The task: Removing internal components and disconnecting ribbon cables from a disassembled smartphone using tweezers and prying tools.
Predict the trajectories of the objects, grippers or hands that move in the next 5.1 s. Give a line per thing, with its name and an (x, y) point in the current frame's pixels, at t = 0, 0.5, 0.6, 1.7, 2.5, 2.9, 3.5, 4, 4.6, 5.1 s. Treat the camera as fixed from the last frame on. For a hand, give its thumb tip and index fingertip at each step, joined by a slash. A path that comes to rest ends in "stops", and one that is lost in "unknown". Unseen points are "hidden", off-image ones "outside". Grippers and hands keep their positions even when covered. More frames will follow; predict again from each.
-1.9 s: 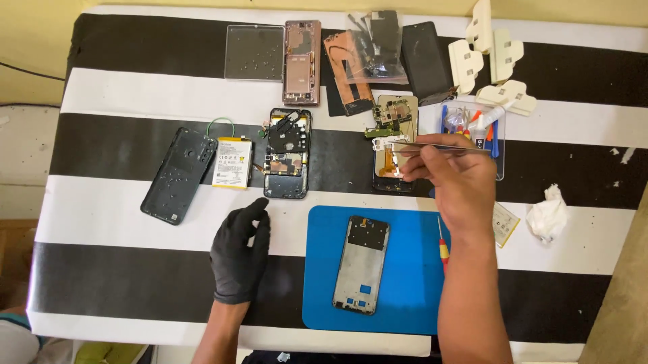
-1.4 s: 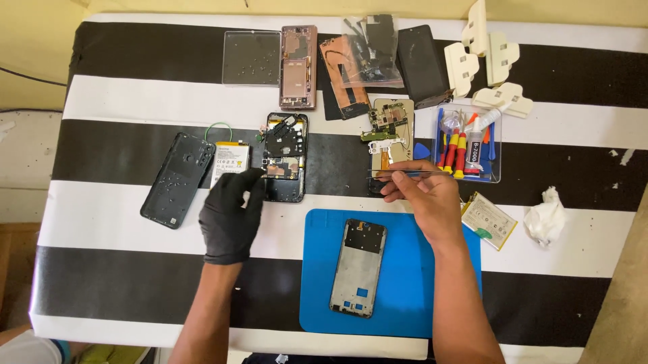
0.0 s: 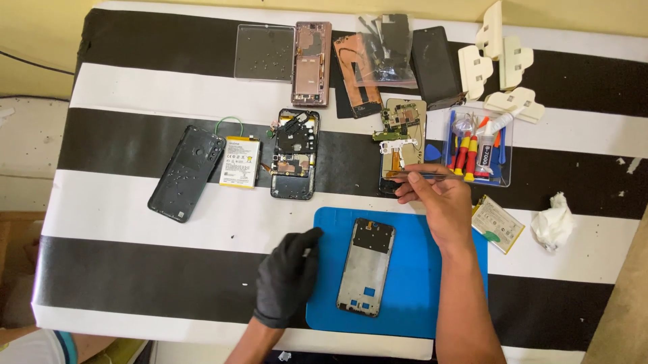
metal tweezers: (423, 175) (446, 172) (455, 175) (447, 217) (493, 201) (524, 220) (435, 238) (432, 235) (410, 221) (404, 248)
left hand: (312, 253)/(315, 233) (347, 253)/(345, 243) (319, 231)/(325, 217) (397, 223)/(397, 215) (340, 234)/(347, 224) (363, 221)/(364, 220) (354, 213)/(361, 197) (351, 214)/(360, 198) (309, 264)/(315, 243) outside
right hand: (409, 176)/(405, 170) (433, 170)/(429, 165) (445, 168)/(436, 170) (424, 213)/(420, 221) (478, 197)/(475, 201) (516, 206)/(498, 215) (436, 238)/(434, 233) (433, 242)/(432, 234) (388, 228)/(393, 223) outside/(218, 338)

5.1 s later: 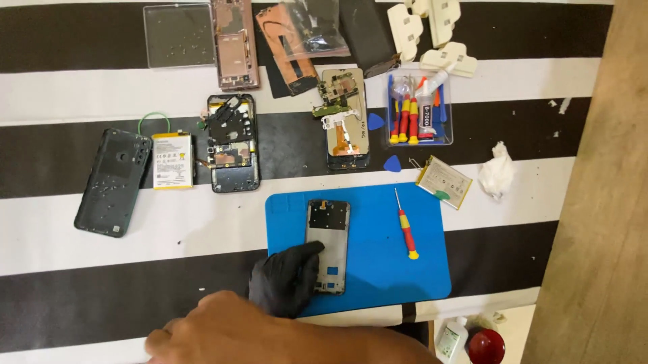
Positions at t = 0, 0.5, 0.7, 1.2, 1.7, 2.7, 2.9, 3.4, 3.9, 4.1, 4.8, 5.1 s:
metal tweezers: (353, 223) (345, 261) (390, 219) (443, 202) (416, 196) (367, 185) (358, 186) (352, 193) (353, 194) (353, 197) (376, 180) (381, 174)
silver and black phone midframe: (328, 247) (328, 247) (328, 247) (328, 247) (328, 247) (328, 247) (328, 247) (328, 247) (328, 247) (324, 251) (319, 232) (318, 232)
left hand: (399, 358)/(396, 358) (322, 269)/(327, 263) (293, 237)/(302, 229) (253, 251)/(272, 235) (319, 205)/(318, 196) (304, 194)/(305, 202) (304, 194)/(303, 204) (307, 193)/(303, 207) (307, 197)/(307, 202) (307, 197)/(308, 194) (319, 199)/(318, 184) (317, 197)/(314, 187)
right hand: outside/(168, 354) (316, 259)/(314, 252) (369, 219)/(366, 217) (423, 201)/(423, 194) (422, 168)/(412, 168) (355, 176)/(356, 194) (349, 188)/(363, 203) (342, 197)/(355, 205) (344, 201)/(351, 202) (345, 202)/(348, 203) (356, 184)/(355, 181) (366, 178)/(363, 169)

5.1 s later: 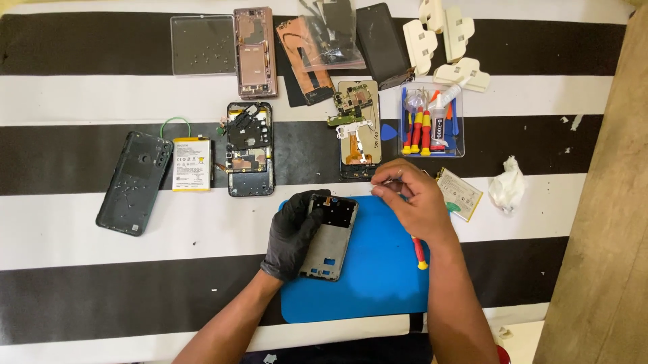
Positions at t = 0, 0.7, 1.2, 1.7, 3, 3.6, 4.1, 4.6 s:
metal tweezers: (393, 184) (401, 186) (392, 190) (361, 202) (359, 194) (359, 194) (359, 193) (386, 184)
left hand: (329, 204)/(326, 195) (325, 202)/(322, 189) (322, 198)/(322, 188) (321, 200)/(319, 186) (326, 205)/(327, 204) (328, 210)/(327, 209) (329, 208)/(330, 207) (320, 205)/(324, 206)
right hand: (378, 188)/(375, 178) (381, 190)/(390, 184) (372, 192)/(384, 190) (342, 198)/(355, 203) (345, 198)/(348, 193) (347, 196)/(349, 192) (347, 191)/(349, 191) (370, 182)/(373, 180)

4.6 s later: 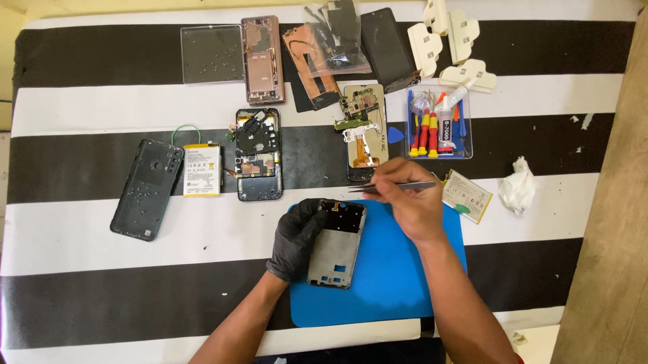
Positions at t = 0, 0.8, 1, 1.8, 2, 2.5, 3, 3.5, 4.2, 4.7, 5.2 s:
metal tweezers: (394, 186) (482, 194) (474, 183) (422, 180) (415, 181) (386, 217) (372, 231) (380, 205) (364, 222) (365, 224) (374, 227)
silver and black phone midframe: (336, 245) (307, 241) (308, 245) (335, 225) (336, 224) (325, 241) (348, 253) (337, 260) (339, 258) (338, 263) (314, 265)
left hand: (328, 208)/(332, 209) (292, 191)/(312, 176) (299, 189)/(318, 169) (272, 193)/(320, 165) (257, 206)/(311, 163) (264, 185)/(309, 166) (355, 220)/(345, 180) (355, 222)/(351, 186) (346, 222)/(345, 187) (347, 227)/(351, 192) (341, 240)/(350, 202)
right hand: (377, 184)/(381, 182) (467, 190)/(469, 188) (459, 178)/(461, 178) (411, 171)/(412, 169) (404, 173)/(405, 175) (374, 207)/(375, 221) (358, 213)/(362, 234) (373, 209)/(365, 198) (350, 214)/(347, 212) (350, 214)/(347, 216) (357, 221)/(353, 222)

